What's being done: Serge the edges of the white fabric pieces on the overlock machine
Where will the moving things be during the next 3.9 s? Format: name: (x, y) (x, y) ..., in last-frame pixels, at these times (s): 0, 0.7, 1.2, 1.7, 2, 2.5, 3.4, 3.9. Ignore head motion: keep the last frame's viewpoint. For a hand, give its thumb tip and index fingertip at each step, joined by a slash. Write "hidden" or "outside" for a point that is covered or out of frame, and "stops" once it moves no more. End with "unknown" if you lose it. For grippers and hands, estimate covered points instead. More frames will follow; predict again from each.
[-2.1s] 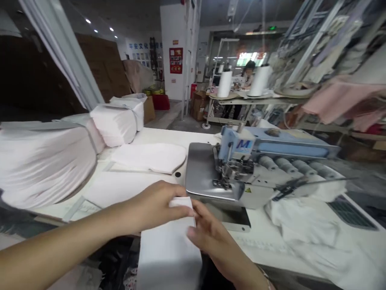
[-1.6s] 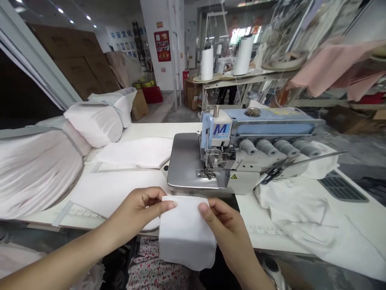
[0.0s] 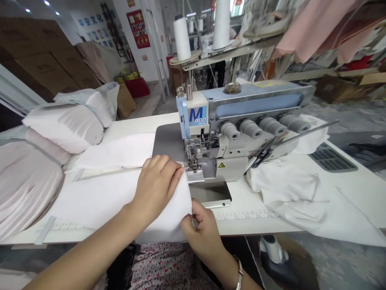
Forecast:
white fabric piece: (169, 208) (187, 194) (174, 197) (174, 206) (172, 209) (183, 207) (170, 226) hidden
left hand: (181, 171)/(179, 169) (196, 190)/(195, 173) (152, 186)/(156, 189) (165, 239)/(169, 212) (158, 247)/(163, 219) (163, 264)/(169, 241) (147, 256)/(145, 236) unknown
right hand: (182, 217)/(180, 216) (194, 210)/(190, 196) (189, 219)/(190, 198) (197, 256)/(195, 231) (199, 253)/(199, 236) (207, 249)/(202, 227) outside unknown

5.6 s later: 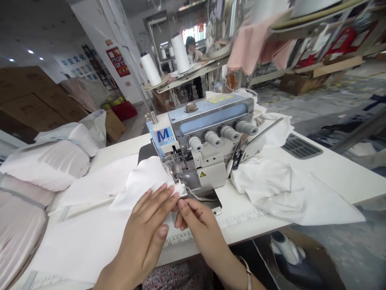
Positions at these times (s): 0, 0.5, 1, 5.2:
white fabric piece: (145, 181) (128, 176) (229, 207) outside
white fabric piece: (81, 246) (81, 246) (81, 246) (133, 222)
left hand: (168, 227)/(179, 196) (147, 195)/(156, 182) (190, 265)/(190, 224) (47, 239)/(48, 243)
right hand: (178, 201)/(175, 218) (183, 217)/(177, 224) (195, 202)/(196, 200) unknown

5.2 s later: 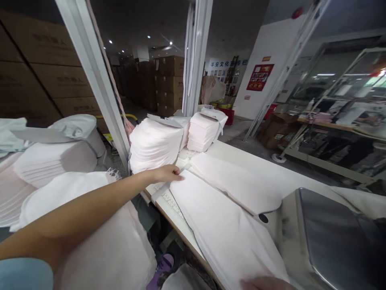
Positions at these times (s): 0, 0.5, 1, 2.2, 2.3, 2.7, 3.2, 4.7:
white fabric piece: (223, 230) (221, 227) (220, 227) outside outside outside outside outside
left hand: (184, 178)/(179, 179) (176, 187)/(189, 185) (185, 190)/(186, 188) outside outside outside outside outside

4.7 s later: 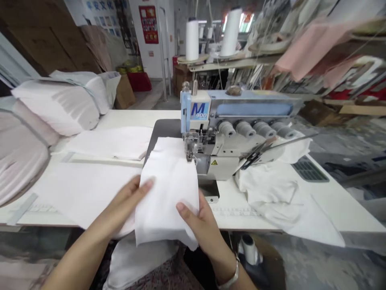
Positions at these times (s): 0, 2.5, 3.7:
white fabric piece: (168, 193) (165, 171) (166, 145)
left hand: (153, 177)/(152, 182) (154, 171)/(156, 156) (178, 187)/(193, 169)
right hand: (180, 200)/(181, 185) (165, 199)/(153, 205) (190, 179)/(180, 184)

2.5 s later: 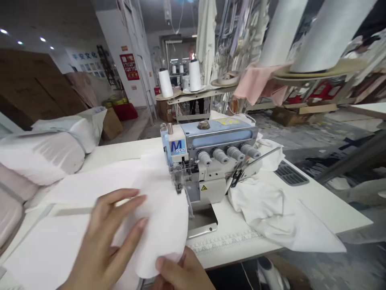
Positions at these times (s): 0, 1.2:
white fabric piece: (154, 213) (151, 186)
left hand: (140, 219)/(142, 200) (168, 231)/(181, 204)
right hand: (156, 250)/(146, 257) (179, 217)/(172, 223)

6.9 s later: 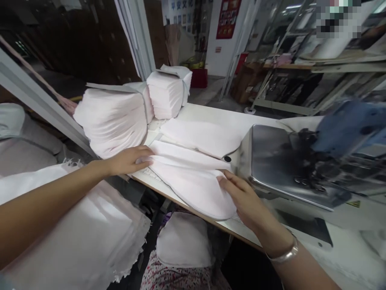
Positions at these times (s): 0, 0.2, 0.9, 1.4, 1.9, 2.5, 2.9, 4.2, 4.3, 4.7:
white fabric piece: (187, 171) (203, 170) (267, 252) (298, 236) (295, 239) (309, 235) (266, 218) (310, 210) stops
left hand: (153, 162)/(157, 157) (159, 142)/(156, 142) (306, 238)/(279, 227) (284, 209)/(268, 216) (273, 207)/(267, 214) (323, 219)/(299, 210) (304, 175)/(296, 168) (331, 221)/(346, 199) (332, 223)/(345, 201) (335, 225)/(346, 199)
right hand: (215, 176)/(209, 177) (250, 186)/(231, 180) (279, 239)/(275, 233) (325, 234)/(301, 226) (321, 233)/(309, 223) (333, 223)/(299, 224) (279, 226)/(279, 227) (329, 236)/(305, 224) (328, 237)/(306, 226) (333, 237)/(311, 227)

